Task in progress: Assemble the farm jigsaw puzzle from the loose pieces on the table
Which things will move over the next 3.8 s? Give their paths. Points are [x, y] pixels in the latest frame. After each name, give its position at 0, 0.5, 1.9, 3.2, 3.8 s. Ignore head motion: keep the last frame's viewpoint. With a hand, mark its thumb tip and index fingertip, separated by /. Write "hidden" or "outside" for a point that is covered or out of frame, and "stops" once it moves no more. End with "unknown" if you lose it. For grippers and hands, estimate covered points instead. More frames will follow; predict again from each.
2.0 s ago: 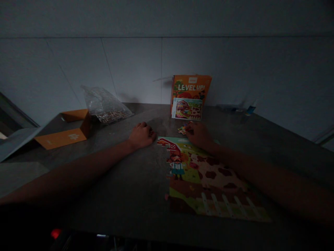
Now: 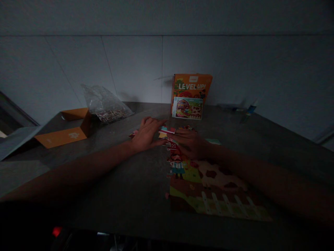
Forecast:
barn puzzle piece with white stripe: [166, 131] [167, 131] [163, 147] stops
left hand: [167, 141]/[167, 122] [165, 140]/[163, 128] [164, 156]/[167, 148] [156, 136]/[160, 139] [153, 143]/[159, 149]
right hand: [179, 146]/[166, 137] [182, 143]/[169, 134] [181, 147]/[171, 148] [180, 147]/[170, 148] [178, 149]/[169, 151]

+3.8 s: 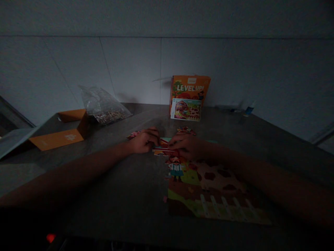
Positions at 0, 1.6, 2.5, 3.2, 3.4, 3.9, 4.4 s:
pink and brown puzzle piece: [134, 135] [134, 135] hidden [160, 133] [162, 138] [162, 130] [166, 126]
left hand: [152, 144]/[157, 150] [152, 142]/[158, 148] [141, 137]/[133, 139] [159, 132]/[156, 135] [160, 135]/[157, 139] [135, 121]/[134, 123] [138, 136]/[132, 133]
right hand: [177, 151]/[168, 153] [173, 153]/[169, 154] [172, 152]/[168, 153] [175, 152]/[161, 141] [176, 151]/[163, 143] [173, 150]/[162, 133] [173, 148]/[166, 127]

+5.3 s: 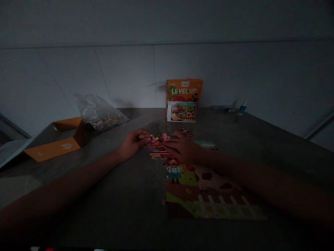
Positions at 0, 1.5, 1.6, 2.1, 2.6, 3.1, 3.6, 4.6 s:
red barn puzzle piece with blue and orange patch: [153, 140] [165, 134] [164, 135] [161, 141] [161, 141] [160, 155] [159, 162] [158, 160]
left hand: [153, 140]/[150, 139] [157, 147]/[162, 136] [158, 149]/[162, 134] [157, 148]/[162, 138] [157, 147]/[161, 137] [156, 163]/[161, 154] [155, 174]/[161, 159] [156, 174]/[152, 161]
right hand: [168, 150]/[161, 145] [174, 139]/[168, 135] [173, 140]/[168, 135] [171, 146]/[165, 138] [172, 146]/[165, 138] [172, 150]/[166, 152] [170, 166]/[167, 163] [171, 160]/[164, 164]

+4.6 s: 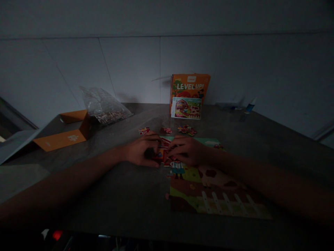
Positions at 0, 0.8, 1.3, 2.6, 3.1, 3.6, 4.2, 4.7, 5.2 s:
red and white puzzle piece: [145, 131] [145, 131] [145, 131] [145, 131] [145, 130] [151, 132] [155, 132] [156, 131] hidden
barn roof puzzle piece with teal sky: [186, 130] [186, 130] [186, 130] [186, 130] [186, 130] [185, 130] [184, 129] [181, 127] [168, 137]
left hand: [159, 168]/[156, 156] [159, 168]/[157, 156] [159, 168]/[164, 161] [137, 129]/[141, 124] [144, 132]/[145, 131] [147, 136]/[154, 133] [150, 135]/[155, 134] [153, 135]/[156, 128] [161, 151]/[172, 140]

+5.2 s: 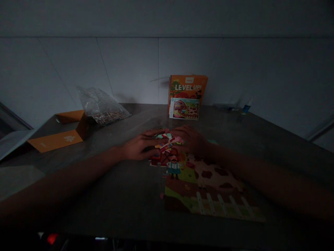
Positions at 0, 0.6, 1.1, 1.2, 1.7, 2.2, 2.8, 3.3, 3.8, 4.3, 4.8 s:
barn roof puzzle piece with teal sky: [165, 138] [153, 125] [152, 126] [151, 123] [149, 123] [150, 123] [178, 123] [189, 123] [191, 129] stops
green and cream puzzle piece: hidden [150, 133] [151, 135] [151, 134] [151, 134] [151, 135] [175, 136] [162, 132] [154, 161] [154, 166] [154, 172]
pink and red puzzle piece: [177, 140] [178, 139] [179, 135] [190, 121] [193, 128] hidden hidden hidden hidden hidden hidden
left hand: [158, 151]/[169, 141] [151, 133]/[154, 124] [149, 129]/[150, 117] [149, 129]/[147, 113] [148, 127]/[145, 125] [149, 127]/[146, 125] [174, 130]/[173, 128] [162, 127]/[165, 130] [157, 149]/[156, 146] unknown
right hand: [173, 146]/[169, 135] [174, 144]/[170, 136] [176, 138]/[175, 130] [186, 122]/[188, 118] [191, 128]/[191, 129] [181, 134]/[182, 131] [177, 130]/[177, 128] [185, 123]/[187, 125] [188, 127]/[192, 122] [188, 128]/[188, 125] [184, 127]/[185, 128]

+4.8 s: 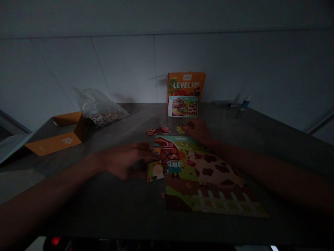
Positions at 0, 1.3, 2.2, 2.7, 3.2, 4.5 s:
green and cream puzzle piece: [155, 171] [155, 173] [153, 162] [142, 133] hidden [143, 134]
yellow-green puzzle piece: [182, 129] [182, 129] [182, 129] [182, 129] hidden [163, 154]
left hand: [146, 174]/[165, 164] [154, 185]/[166, 165] [152, 175]/[161, 157] [145, 133]/[145, 129] [153, 150]/[161, 146] [159, 160]/[167, 150]
right hand: [184, 125]/[185, 126] [186, 128]/[185, 128] [182, 127]/[183, 125] [182, 132]/[181, 127] unknown

